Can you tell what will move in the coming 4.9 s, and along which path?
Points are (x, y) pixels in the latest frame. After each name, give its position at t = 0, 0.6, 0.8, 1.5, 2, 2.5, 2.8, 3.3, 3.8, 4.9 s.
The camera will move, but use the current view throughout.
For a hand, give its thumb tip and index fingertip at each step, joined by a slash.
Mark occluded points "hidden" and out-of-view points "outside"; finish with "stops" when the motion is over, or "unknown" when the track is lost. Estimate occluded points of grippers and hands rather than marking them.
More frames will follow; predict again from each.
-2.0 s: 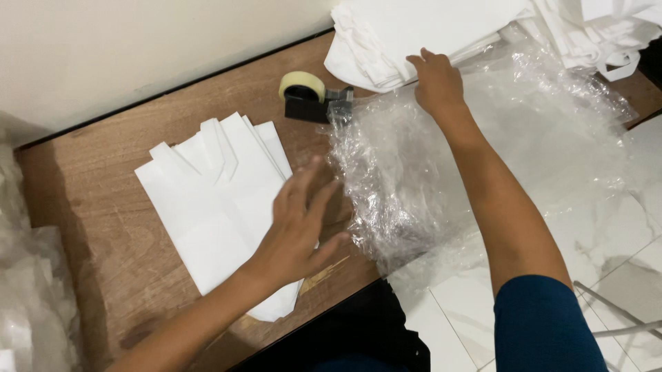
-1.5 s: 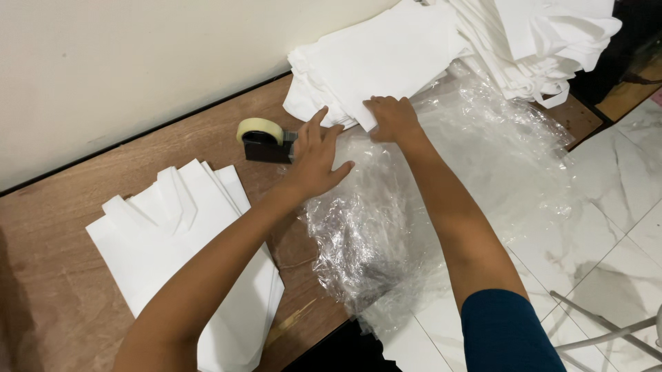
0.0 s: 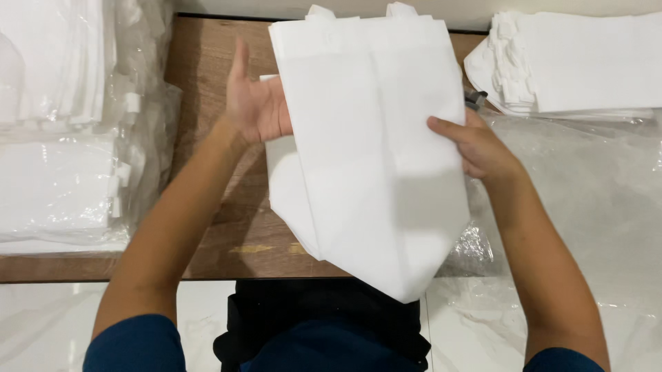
white non-woven tote bag: (372, 150) (317, 150) (320, 152) (325, 156) (296, 114) (331, 158) (330, 156) (331, 159) (329, 156) (335, 160)
left hand: (242, 38)/(332, 68) (331, 248)/(313, 207) (345, 264)/(333, 221) (321, 241)/(324, 220) (250, 204)/(280, 190) (313, 256)/(313, 248) (341, 250)/(323, 199) (307, 262)/(281, 198) (315, 260)/(281, 194) (297, 116)/(269, 88)
right hand: (430, 121)/(428, 107) (324, 201)/(303, 189) (306, 199)/(292, 172) (395, 83)/(395, 55) (397, 132)/(397, 120) (362, 180)/(379, 138) (333, 129)/(357, 93) (367, 199)/(400, 171) (371, 199)/(394, 177) (380, 118)/(391, 104)

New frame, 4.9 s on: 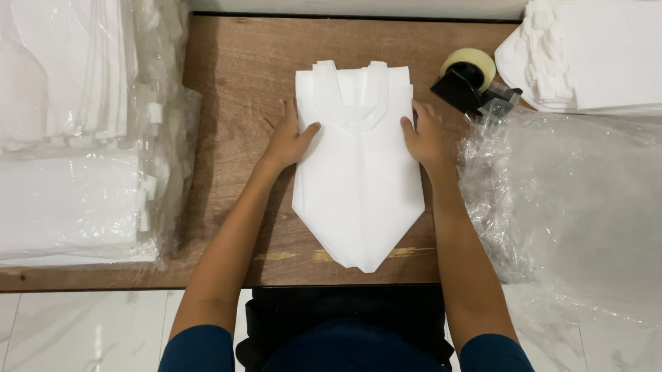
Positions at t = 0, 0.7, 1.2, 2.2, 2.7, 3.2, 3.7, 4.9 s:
white non-woven tote bag: (610, 54) (610, 54) (610, 54) (622, 56) (610, 41) (451, 62) (354, 179) (349, 173)
left hand: (319, 119)/(288, 89) (308, 75)/(317, 62) (361, 30)/(383, 6) outside unknown
right hand: (404, 117)/(415, 101) (398, 87)/(404, 68) (484, 50)/(494, 22) outside outside (497, 185)/(487, 128) (305, 224)/(325, 187) (344, 182)/(338, 150)

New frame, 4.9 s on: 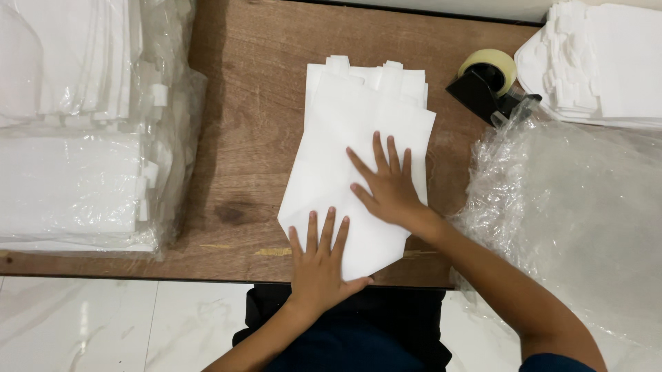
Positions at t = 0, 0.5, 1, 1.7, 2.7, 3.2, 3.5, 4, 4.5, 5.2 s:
white non-woven tote bag: (357, 174) (352, 176) (439, 207) (371, 174) (369, 171) (369, 173) (368, 171) (368, 171) (365, 168) (369, 157)
left hand: (373, 281)/(346, 217) (362, 267)/(364, 257) (246, 263)/(256, 265) (296, 246)/(276, 215) (387, 183)/(369, 132) (368, 142)/(364, 108) (368, 141)/(364, 108) (369, 155)/(367, 118) (326, 259)/(310, 192) (342, 215)/(308, 166)
right hand: (353, 184)/(349, 150) (415, 228)/(400, 211) (455, 222)/(461, 197) (418, 226)/(441, 191) (378, 136)/(390, 102) (374, 138)/(384, 111) (361, 194)/(373, 156) (340, 271)/(333, 237) (392, 267)/(418, 200) (408, 201)/(437, 176)

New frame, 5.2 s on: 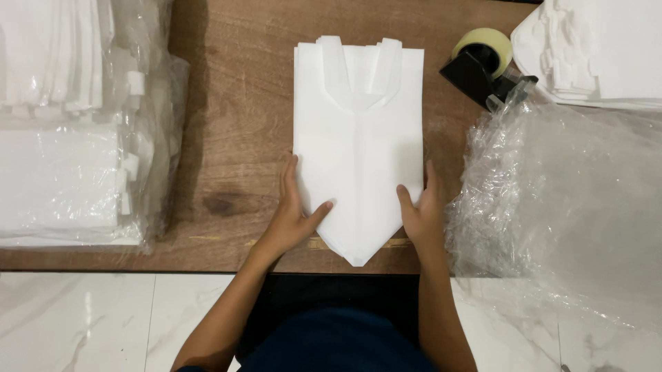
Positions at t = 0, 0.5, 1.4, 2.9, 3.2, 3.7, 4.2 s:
white non-woven tote bag: (359, 145) (359, 148) (348, 168) (348, 168) hidden hidden hidden
white non-woven tote bag: (623, 50) (623, 50) (623, 50) (441, 120) (372, 146) (358, 169) (358, 159)
left hand: (331, 205)/(296, 155) (345, 263)/(335, 187) (369, 280)/(383, 253) (445, 120)/(452, 123) (329, 68)/(316, 58) (373, 256)/(372, 211) (356, 258)/(369, 251)
right hand: (400, 189)/(430, 163) (395, 205)/(421, 173) (609, 117)/(626, 77) (513, 181)/(508, 146) (438, 177)/(429, 160) (414, 206)/(420, 177) (345, 212)/(329, 187)

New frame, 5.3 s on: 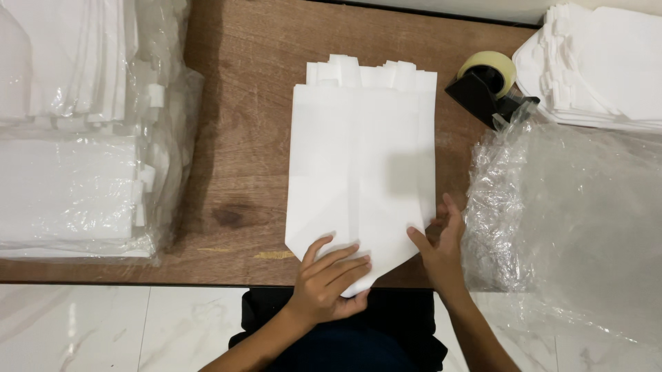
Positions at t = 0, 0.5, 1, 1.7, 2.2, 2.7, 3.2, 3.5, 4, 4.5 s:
white non-woven tote bag: (360, 181) (434, 154) (457, 171) (383, 174) (377, 167) stops
left hand: (372, 285)/(372, 270) (392, 341)/(399, 277) (348, 236)/(346, 205) (320, 220)/(318, 195) (363, 247)/(364, 220) (337, 204)/(341, 201) (383, 119)/(382, 82) (385, 120)/(384, 80) (391, 122)/(390, 88) (385, 122)/(382, 90)
right hand: (409, 229)/(437, 198) (469, 264)/(497, 212) (568, 274)/(598, 219) (337, 220)/(348, 183) (381, 202)/(388, 174) (350, 209)/(369, 168) (334, 249)/(340, 212) (349, 241)/(363, 204) (359, 299)/(341, 272) (599, 108)/(593, 95)

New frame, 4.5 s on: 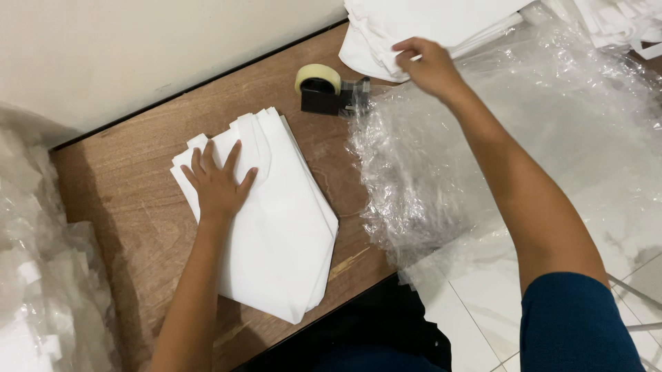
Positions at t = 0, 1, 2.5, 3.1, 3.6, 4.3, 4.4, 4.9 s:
white non-woven tote bag: (264, 212) (246, 198) (253, 200) stops
left hand: (254, 169)/(239, 144) (266, 291)/(261, 251) (275, 275)/(263, 270) (277, 277)/(274, 274) stops
right hand: (399, 62)/(393, 54) (302, 236)/(286, 232) (302, 263)/(307, 251) (317, 233)/(318, 237) (306, 248)/(306, 238) (304, 257)/(308, 246) (306, 249)/(306, 247) (302, 265)/(302, 250)

